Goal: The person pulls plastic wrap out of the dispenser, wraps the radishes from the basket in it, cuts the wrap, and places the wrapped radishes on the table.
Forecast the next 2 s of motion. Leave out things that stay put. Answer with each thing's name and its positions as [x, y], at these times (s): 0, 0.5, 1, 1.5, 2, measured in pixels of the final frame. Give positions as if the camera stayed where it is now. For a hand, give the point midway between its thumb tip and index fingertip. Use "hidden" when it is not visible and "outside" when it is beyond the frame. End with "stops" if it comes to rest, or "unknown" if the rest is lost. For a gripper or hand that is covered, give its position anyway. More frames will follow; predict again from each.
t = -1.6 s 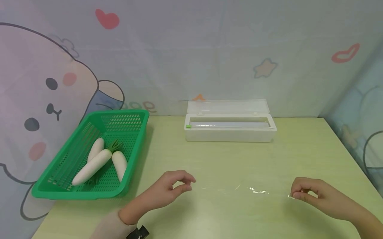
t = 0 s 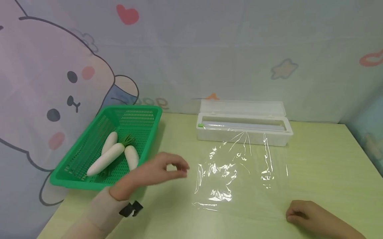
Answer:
left hand: [186, 171] [137, 123] [118, 128] [118, 133] [122, 141]

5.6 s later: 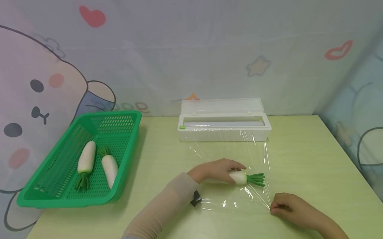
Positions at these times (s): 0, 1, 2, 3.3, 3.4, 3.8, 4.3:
white radish with green top: [230, 177] [230, 184] [227, 185] stops
clear plastic wrap sheet: [227, 169] [227, 170] [228, 170] [228, 165] stops
left hand: [237, 173] [235, 181] [194, 191] [187, 188] [187, 185] [187, 180] [188, 180]
right hand: [266, 207] [266, 206] [267, 203] [268, 188] [267, 186] [264, 178] [261, 178]

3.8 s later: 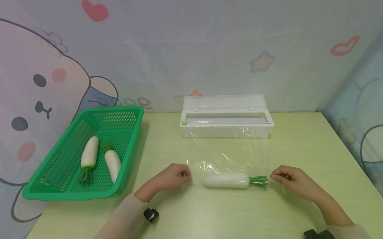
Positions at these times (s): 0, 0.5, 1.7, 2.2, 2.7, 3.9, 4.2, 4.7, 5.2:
white radish with green top: [228, 181] [228, 181] [230, 180] [229, 177] [229, 170] [227, 159] [227, 156] [226, 151] [224, 146]
clear plastic wrap sheet: [229, 158] [228, 156] [228, 156] [228, 155] [229, 152] [226, 145] [226, 143] [225, 140] [223, 138]
left hand: [189, 175] [190, 175] [215, 184] [213, 178] [214, 168] [212, 157] [212, 152] [212, 150] [210, 146]
right hand: [266, 174] [262, 174] [243, 178] [240, 178] [237, 167] [235, 156] [236, 154] [234, 150] [234, 146]

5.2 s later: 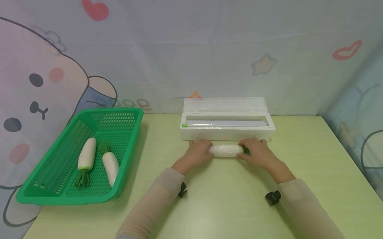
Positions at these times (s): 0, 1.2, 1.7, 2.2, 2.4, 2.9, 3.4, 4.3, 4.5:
white radish with green top: [227, 151] [213, 147] stops
green slide cutter: [184, 125] [184, 125] [184, 125] [185, 126] [185, 126] [187, 126] [195, 126] [267, 127] [268, 127]
left hand: [210, 149] [196, 132] [186, 123] stops
right hand: [234, 149] [231, 134] [193, 122] [184, 124] [184, 125] [188, 126] [195, 126] [263, 127] [265, 127]

